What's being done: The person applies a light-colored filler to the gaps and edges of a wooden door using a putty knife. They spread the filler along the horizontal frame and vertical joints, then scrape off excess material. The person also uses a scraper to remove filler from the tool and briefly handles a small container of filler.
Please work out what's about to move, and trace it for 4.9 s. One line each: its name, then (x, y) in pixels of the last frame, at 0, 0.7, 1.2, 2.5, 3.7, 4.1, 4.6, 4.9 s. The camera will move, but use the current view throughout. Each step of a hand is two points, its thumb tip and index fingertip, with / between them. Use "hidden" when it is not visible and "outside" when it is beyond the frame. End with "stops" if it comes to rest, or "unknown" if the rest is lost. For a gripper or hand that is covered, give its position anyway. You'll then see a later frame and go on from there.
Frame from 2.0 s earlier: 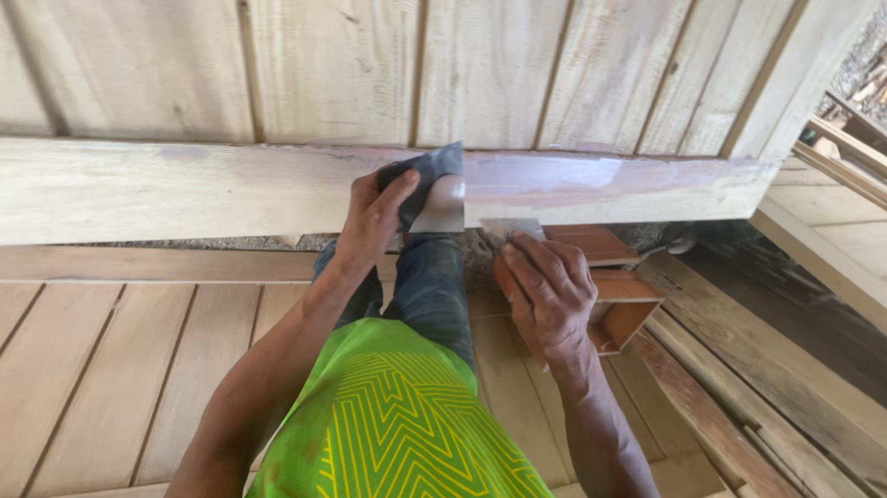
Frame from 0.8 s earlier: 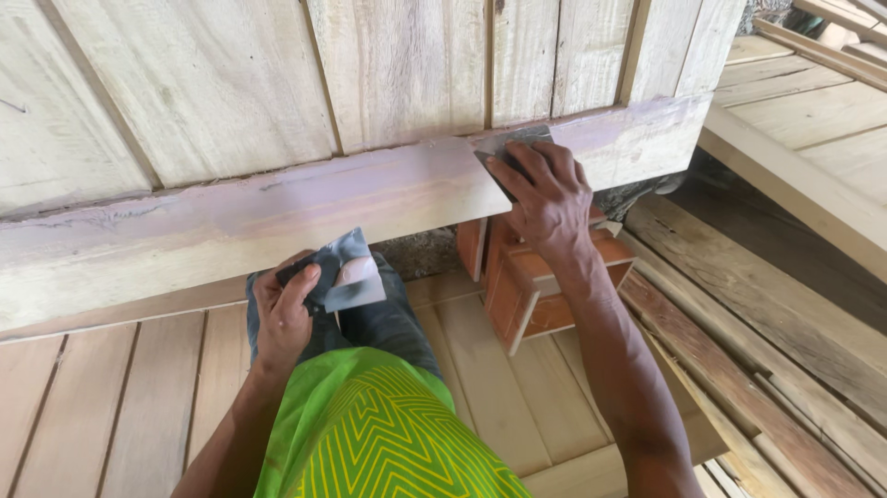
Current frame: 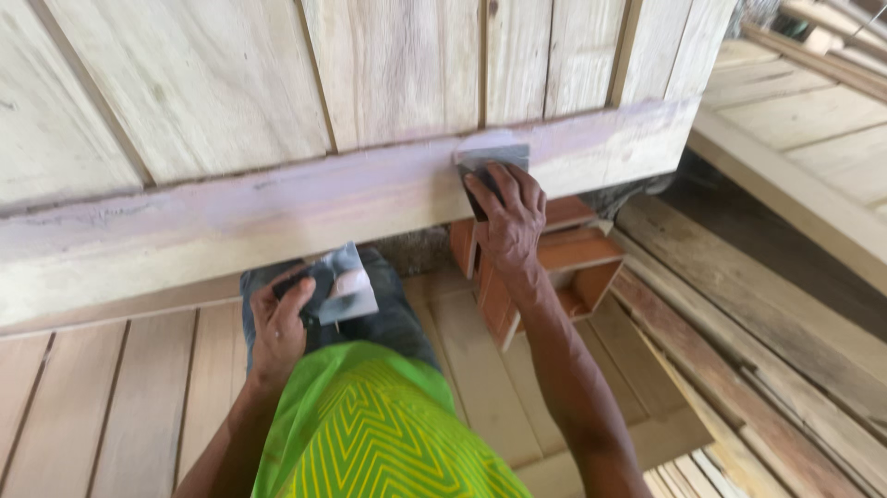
black-handled metal scraper with a blob of pink filler: (330, 289) (349, 288) (341, 288) (285, 310) (282, 300) (291, 308) (269, 312) (238, 337)
black-handled metal putty knife: (492, 170) (563, 153) (615, 140) (478, 118) (414, 186) (482, 161) (564, 145) (395, 232)
left hand: (305, 288)/(312, 278) (329, 287)/(332, 273) (318, 302)/(320, 284) (263, 318)/(267, 311) (255, 319)/(254, 300) (264, 323)/(263, 304) (241, 330)/(238, 310) (213, 339)/(206, 322)
right hand: (490, 207)/(476, 182) (529, 189)/(546, 160) (620, 159)/(624, 143) (507, 115)/(477, 113) (423, 219)/(411, 183) (475, 196)/(459, 169) (555, 158)/(565, 141) (412, 246)/(382, 217)

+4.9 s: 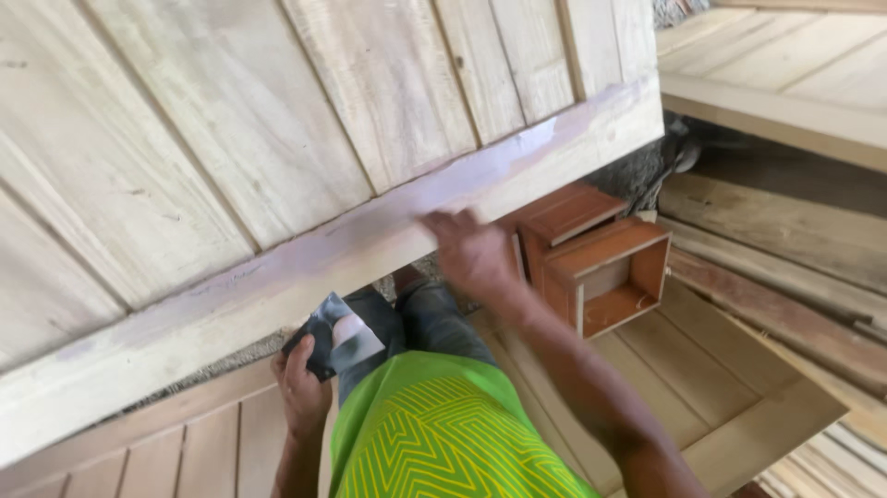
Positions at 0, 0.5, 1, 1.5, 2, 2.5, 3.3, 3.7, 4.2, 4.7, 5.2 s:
black-handled metal scraper with a blob of pink filler: (334, 338) (331, 325) (352, 331) (349, 333) (310, 344) (364, 311) (446, 298) (453, 289) (451, 283) (437, 289) (444, 280)
black-handled metal putty knife: (432, 221) (460, 120) (483, 164) (583, 123) (390, 229) (553, 155) (591, 109) (597, 98) (635, 83) (555, 146) (605, 151)
left hand: (317, 343)/(310, 329) (315, 339)/(307, 326) (337, 344)/(333, 332) (335, 356)/(328, 339) (294, 361)/(286, 347) (362, 326)/(343, 311) (439, 308)/(427, 298) (451, 308)/(439, 294) (450, 306)/(436, 291) (435, 302)/(415, 289) (456, 303)/(426, 288)
right hand: (448, 229)/(420, 212) (472, 117)/(458, 105) (476, 175)/(469, 168) (595, 128)/(593, 117) (388, 243)/(373, 230) (554, 171)/(538, 156) (587, 135)/(577, 122) (597, 128)/(585, 113) (647, 93)/(646, 85) (551, 158)/(541, 144) (598, 176)/(588, 160)

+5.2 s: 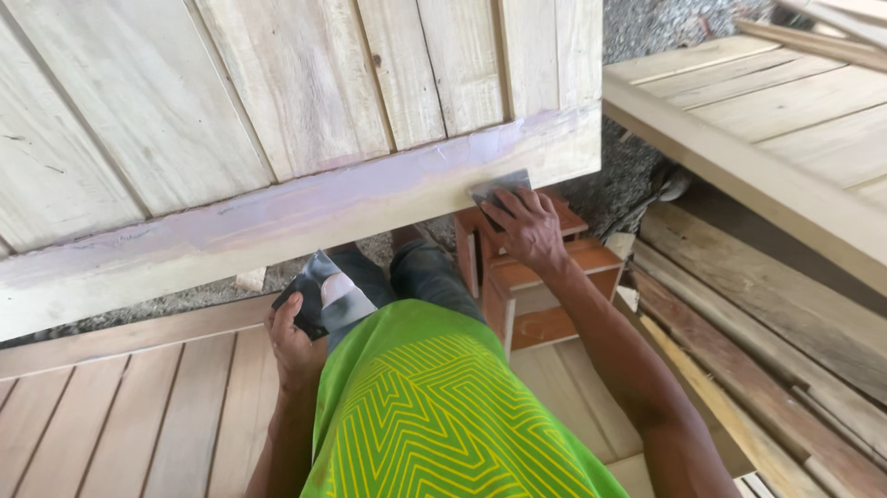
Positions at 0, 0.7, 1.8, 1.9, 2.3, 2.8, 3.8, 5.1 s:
black-handled metal scraper with a blob of pink filler: (323, 296) (317, 319) (324, 323) (317, 324) (306, 323) (294, 325) (265, 350) (189, 391)
black-handled metal putty knife: (502, 194) (467, 117) (513, 146) (450, 159) (430, 186) (476, 177) (411, 170) (272, 212)
left hand: (333, 321)/(299, 303) (310, 335)/(290, 324) (324, 339)/(304, 329) (317, 342)/(295, 330) (299, 340)/(281, 327) (297, 342)/(266, 333) (267, 360)/(238, 353) (150, 405)/(168, 388)
right hand: (493, 217)/(484, 200) (480, 112)/(467, 108) (504, 151)/(510, 134) (445, 177)/(443, 155) (435, 198)/(413, 187) (484, 208)/(469, 193) (405, 186)/(404, 165) (279, 232)/(274, 211)

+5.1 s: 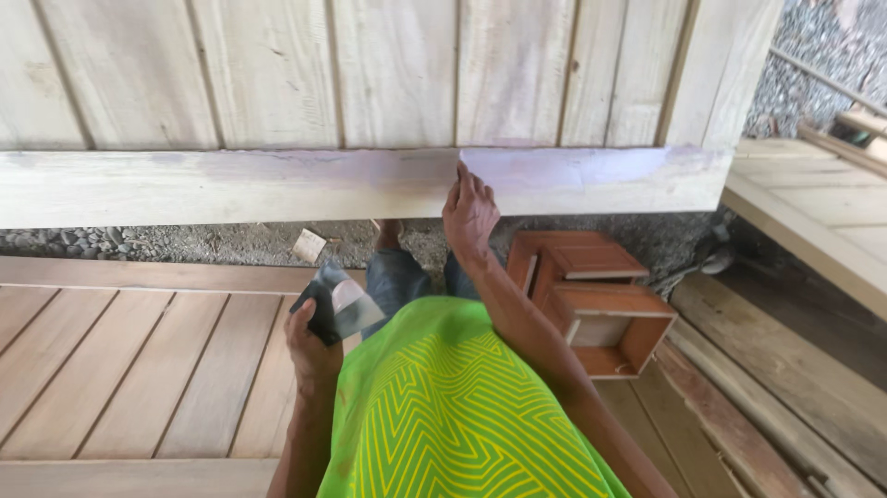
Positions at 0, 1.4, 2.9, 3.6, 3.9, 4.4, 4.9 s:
black-handled metal scraper with a blob of pink filler: (335, 304) (234, 318) (236, 214) (194, 163) (205, 154) (113, 168) (80, 183)
black-handled metal putty knife: (460, 166) (327, 185) (389, 200) (233, 196) (220, 189) (307, 173) (311, 176)
left hand: (303, 306)/(317, 297) (202, 327)/(217, 317) (202, 212)/(216, 203) (156, 140)/(190, 165) (162, 138)/(206, 164) (55, 155)/(85, 152) (22, 168)/(53, 171)
right hand: (459, 184)/(461, 165) (328, 215)/(304, 194) (404, 215)/(391, 201) (245, 219)/(212, 195) (228, 230)/(191, 199) (310, 199)/(284, 169) (316, 205)/(290, 175)

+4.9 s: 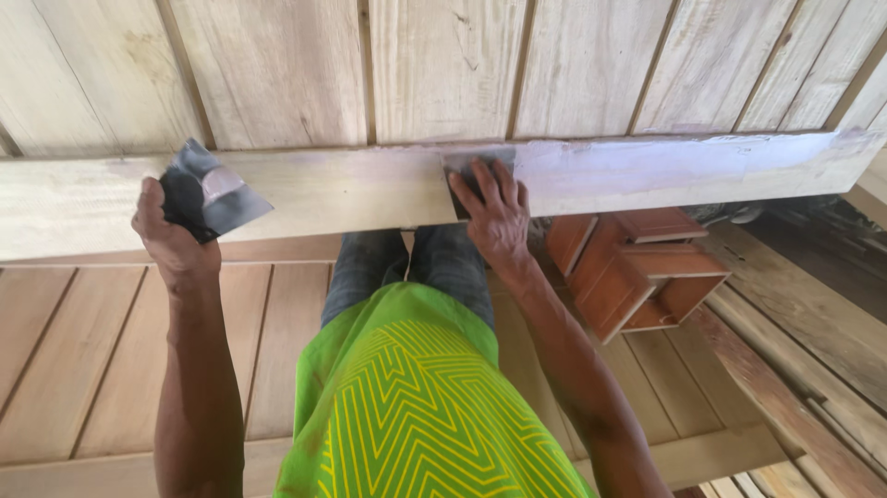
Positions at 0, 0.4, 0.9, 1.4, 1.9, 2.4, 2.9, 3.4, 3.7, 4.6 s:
black-handled metal scraper with a blob of pink filler: (209, 195) (219, 195) (226, 194) (223, 187) (409, 174) (261, 150) (183, 169) (173, 156) (183, 166) (181, 165)
black-handled metal putty knife: (478, 176) (450, 187) (428, 187) (426, 153) (465, 196) (477, 144) (455, 137) (450, 173) (549, 171) (404, 131)
left hand: (144, 184)/(176, 182) (155, 177)/(174, 212) (175, 186)/(192, 201) (163, 173)/(193, 198) (387, 156)/(412, 164) (186, 148)/(216, 169) (117, 164)/(147, 204) (116, 162)/(146, 201) (117, 155)/(145, 194) (115, 154)/(141, 196)
right hand: (479, 208)/(457, 177) (451, 222)/(428, 188) (444, 203)/(424, 179) (440, 156)/(414, 144) (468, 229)/(442, 206) (481, 150)/(452, 141) (471, 145)/(451, 137) (426, 211)/(426, 176) (533, 188)/(538, 168) (427, 131)/(401, 128)

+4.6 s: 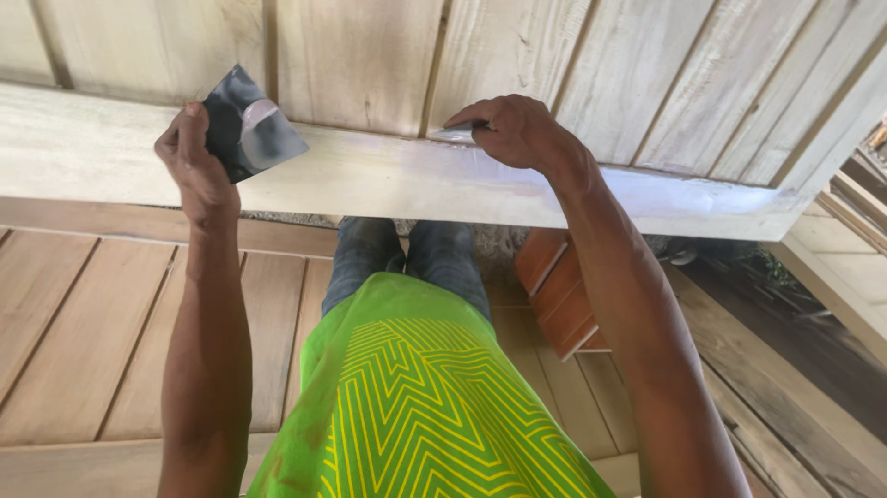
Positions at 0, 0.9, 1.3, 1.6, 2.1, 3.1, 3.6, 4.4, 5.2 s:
black-handled metal scraper with a blob of pink filler: (249, 127) (253, 135) (251, 133) (251, 138) (253, 129) (384, 185) (580, 208) (499, 52) hidden
black-handled metal putty knife: (460, 131) (457, 204) (440, 171) (423, 188) (452, 188) (485, 233) (623, 243) (606, 189) (612, 149)
left hand: (192, 105)/(203, 151) (200, 113)/(215, 153) (199, 115)/(210, 157) (197, 114)/(211, 153) (198, 101)/(212, 142) (351, 161)/(365, 162) (578, 191)/(575, 189) (474, 6)/(464, 35) unknown
right hand: (483, 135)/(456, 129) (452, 236)/(437, 204) (436, 173)/(442, 152) (425, 212)/(410, 173) (445, 216)/(431, 179) (489, 253)/(480, 233) (601, 262)/(609, 247) (591, 213)/(590, 187) (633, 156)/(606, 145)

